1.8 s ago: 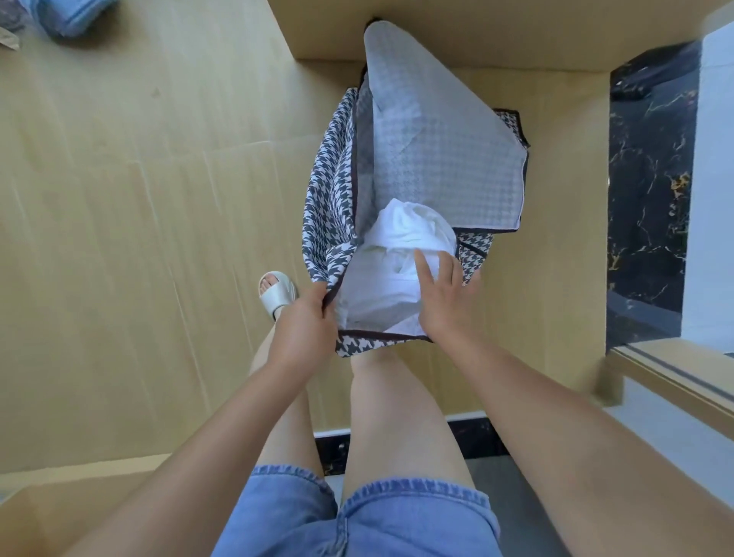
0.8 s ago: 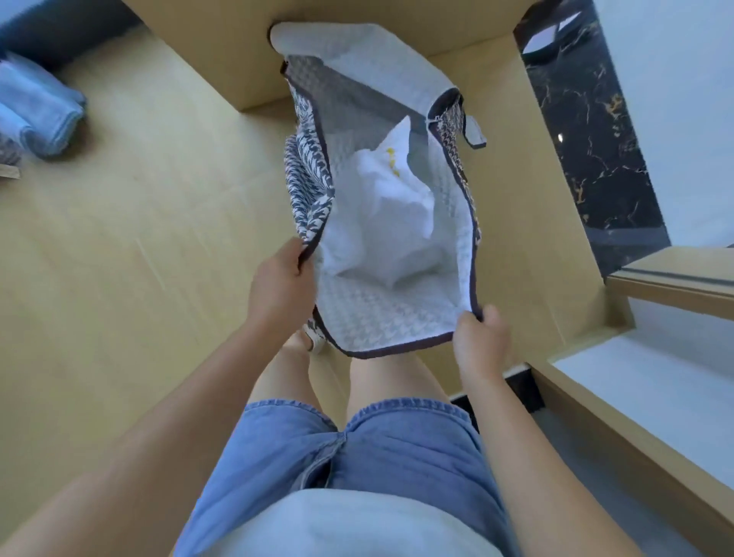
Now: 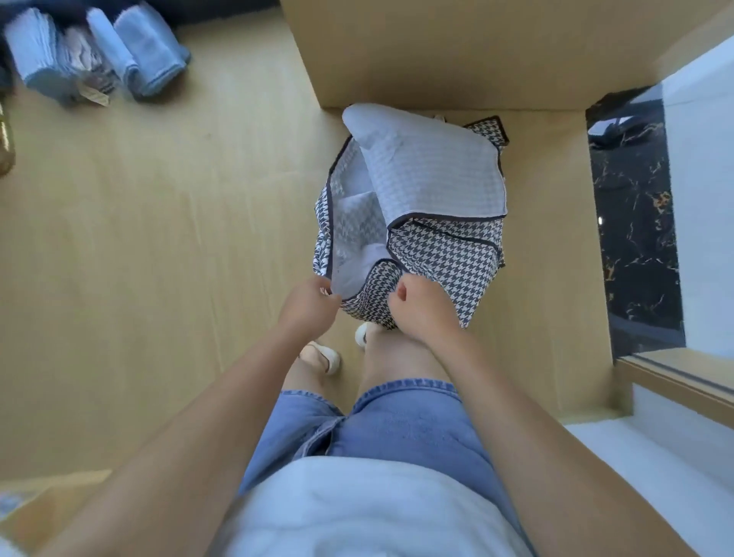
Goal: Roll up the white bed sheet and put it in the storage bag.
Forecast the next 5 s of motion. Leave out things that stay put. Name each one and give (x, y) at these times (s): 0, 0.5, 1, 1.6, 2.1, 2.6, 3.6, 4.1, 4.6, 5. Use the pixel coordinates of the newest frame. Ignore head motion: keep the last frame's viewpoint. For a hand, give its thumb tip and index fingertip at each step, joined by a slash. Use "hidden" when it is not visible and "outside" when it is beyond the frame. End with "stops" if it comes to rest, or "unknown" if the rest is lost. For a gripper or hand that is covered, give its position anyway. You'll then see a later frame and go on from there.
houndstooth storage bag: (413, 218) (222, 347) (222, 347) hidden hidden hidden hidden hidden hidden hidden
left hand: (334, 294)/(332, 284) (90, 444)/(102, 429) outside outside outside outside outside outside outside outside
right hand: (398, 292)/(403, 303) (114, 413)/(126, 416) outside outside outside outside outside outside outside outside

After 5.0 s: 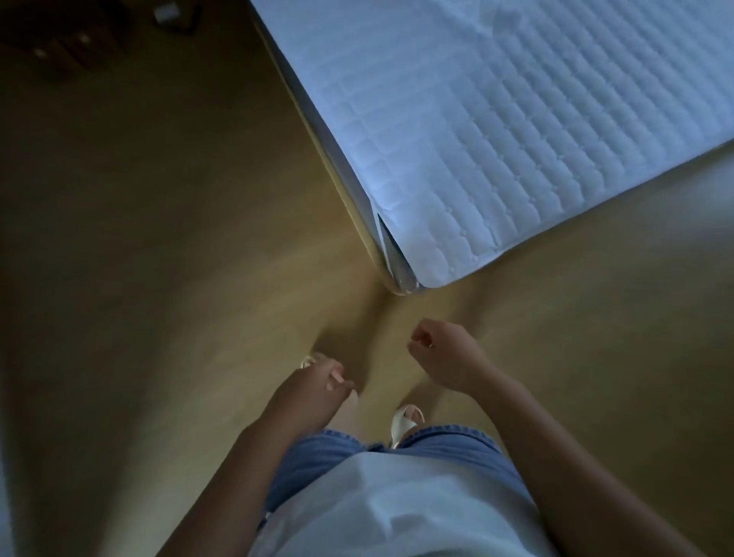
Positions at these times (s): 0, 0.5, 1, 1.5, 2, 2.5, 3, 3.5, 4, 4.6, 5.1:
white bed sheet: (482, 14) (482, 14) (482, 14) (482, 14) (435, 5) outside outside (388, 23) outside (351, 2) (356, 17)
left hand: (350, 377)/(347, 369) (282, 143)/(283, 147) (319, 5)/(321, 16) outside outside outside outside (416, 11)/(428, 9) outside outside (367, 15)/outside
right hand: (411, 341)/(416, 347) (341, 120)/(345, 131) (347, 3)/(351, 15) outside outside outside outside (422, 24)/(420, 26) outside (350, 14)/outside (356, 35)/outside

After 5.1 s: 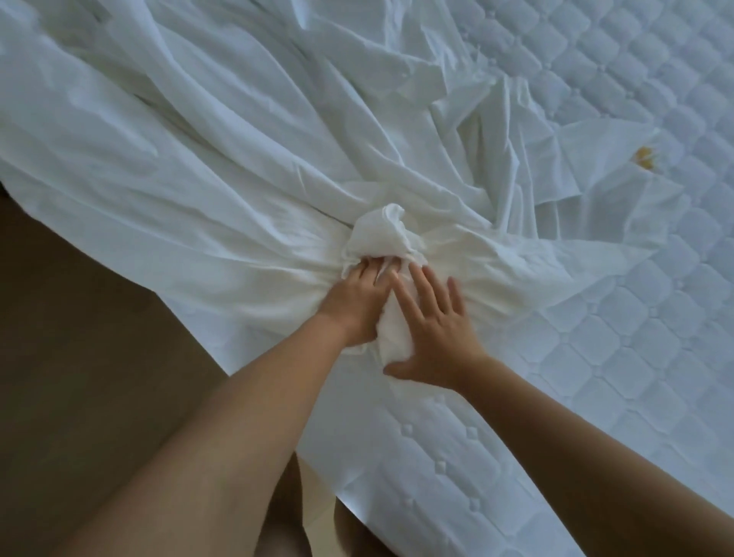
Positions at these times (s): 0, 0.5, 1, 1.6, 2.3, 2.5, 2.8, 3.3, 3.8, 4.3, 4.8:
white bed sheet: (321, 172) (309, 167) (258, 174) (252, 162) (379, 223) (440, 294) (440, 301) (360, 267) (279, 219) (225, 191) (320, 211)
left hand: (392, 306)/(394, 253) (354, 298)/(351, 288) (325, 318)/(342, 261) (319, 289)/(306, 206) (400, 337)/(453, 300) (449, 412)/(500, 394) (442, 412)/(475, 348) (266, 329)/(190, 280) (192, 247)/(188, 217) (160, 222)/(80, 158) (335, 202)/(348, 136)
right hand: (388, 372)/(395, 274) (371, 307)/(376, 272) (341, 284)/(346, 299) (338, 296)/(343, 216) (428, 367)/(435, 340) (470, 456)/(493, 409) (408, 433)/(482, 362) (280, 359)/(284, 285) (242, 294)/(258, 227) (201, 202)/(212, 189) (355, 237)/(369, 228)

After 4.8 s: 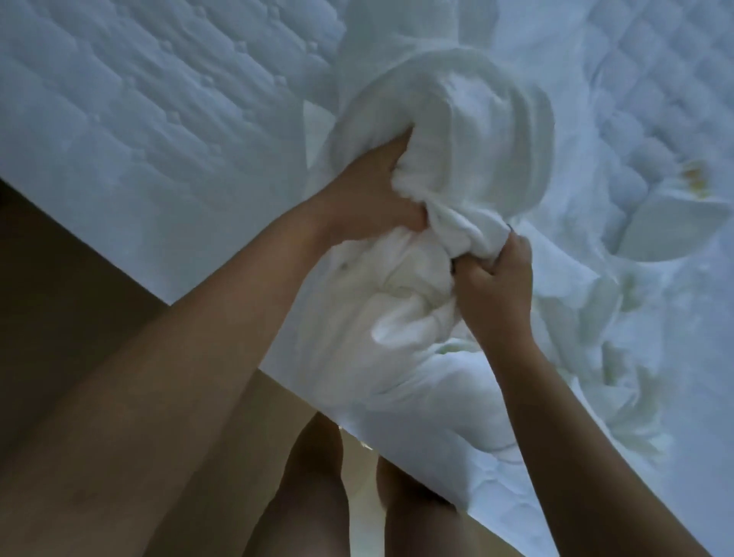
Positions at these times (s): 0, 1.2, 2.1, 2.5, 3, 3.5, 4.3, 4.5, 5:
white bed sheet: (459, 253) (553, 314) (586, 319) (565, 330) (543, 336) (564, 277) (512, 210) (490, 215) (498, 219)
left hand: (439, 225)/(425, 138) (563, 384)/(587, 317) (661, 329)/(632, 301) (619, 401)/(576, 306) (515, 459)/(560, 351) (533, 395)/(522, 297) (500, 317)/(474, 238) (464, 276)/(405, 209) (416, 306)/(380, 317)
right hand: (462, 259)/(462, 241) (648, 366)/(657, 361) (585, 373)/(538, 339) (588, 394)/(558, 380) (619, 427)/(665, 439) (639, 309)/(671, 272) (505, 260)/(515, 218) (460, 216)/(470, 181) (460, 221)/(470, 207)

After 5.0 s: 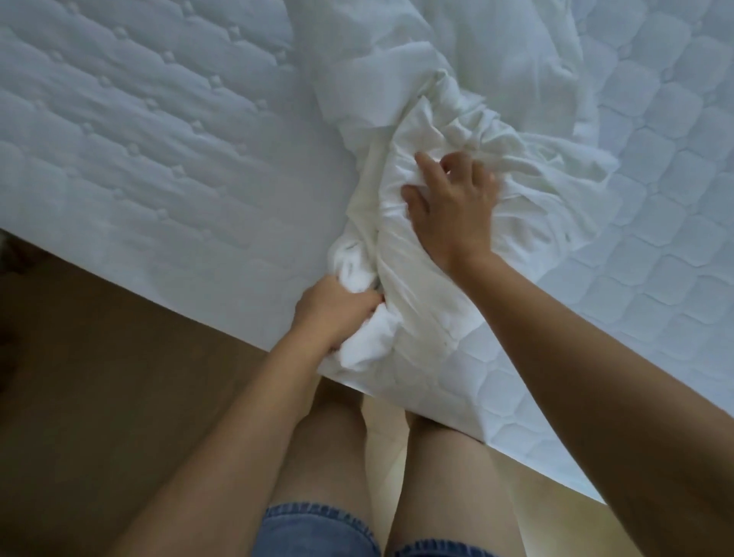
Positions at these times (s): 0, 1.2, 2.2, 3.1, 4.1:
white bed sheet: (453, 178) (426, 251) (401, 149) (416, 115) (460, 117)
left hand: (384, 285)/(358, 300) (441, 370)/(439, 354) (406, 83)/(387, 68) (445, 76)/(418, 79) (498, 163)/(444, 82)
right hand: (413, 190)/(425, 170) (397, 246)/(388, 253) (404, 117)/(428, 85) (434, 101)/(449, 81) (536, 107)/(568, 106)

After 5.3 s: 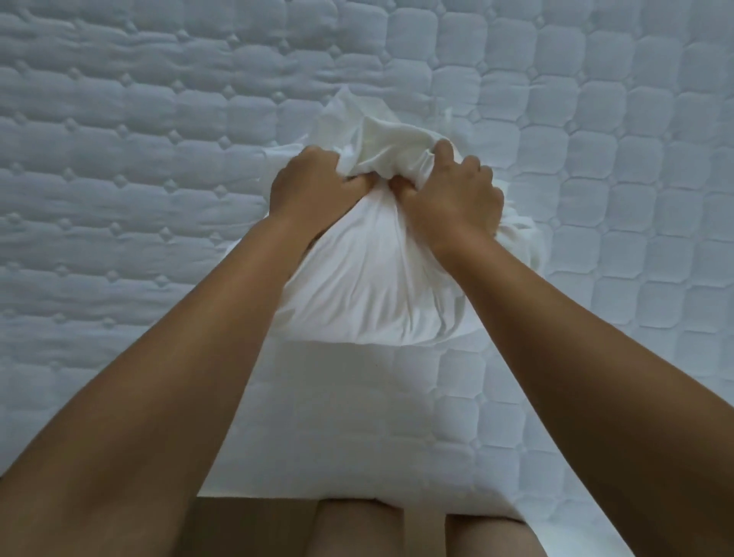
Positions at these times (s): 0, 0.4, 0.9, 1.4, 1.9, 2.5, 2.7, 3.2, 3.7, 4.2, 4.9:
white bed sheet: (384, 241) (376, 209) (389, 111) (367, 94) (358, 96) (352, 87) (348, 89) (349, 96) (361, 166) (394, 428) outside
left hand: (386, 170)/(346, 180) (399, 284)/(386, 177) (351, 118)/(342, 89) (283, 36)/(200, 52) (295, 54)/(195, 64) (290, 46)/(257, 83) (282, 48)/(236, 80) (282, 58)/(264, 82) (291, 145)/(284, 155) (329, 416)/(330, 365) outside
right hand: (397, 169)/(439, 142) (388, 142)/(421, 129) (333, 136)/(352, 26) (317, 5)/outside outside (389, 40)/(487, 8) (399, 30)/(474, 18) (407, 30)/(436, 54) (430, 133)/(435, 156) (484, 415)/(469, 410) outside

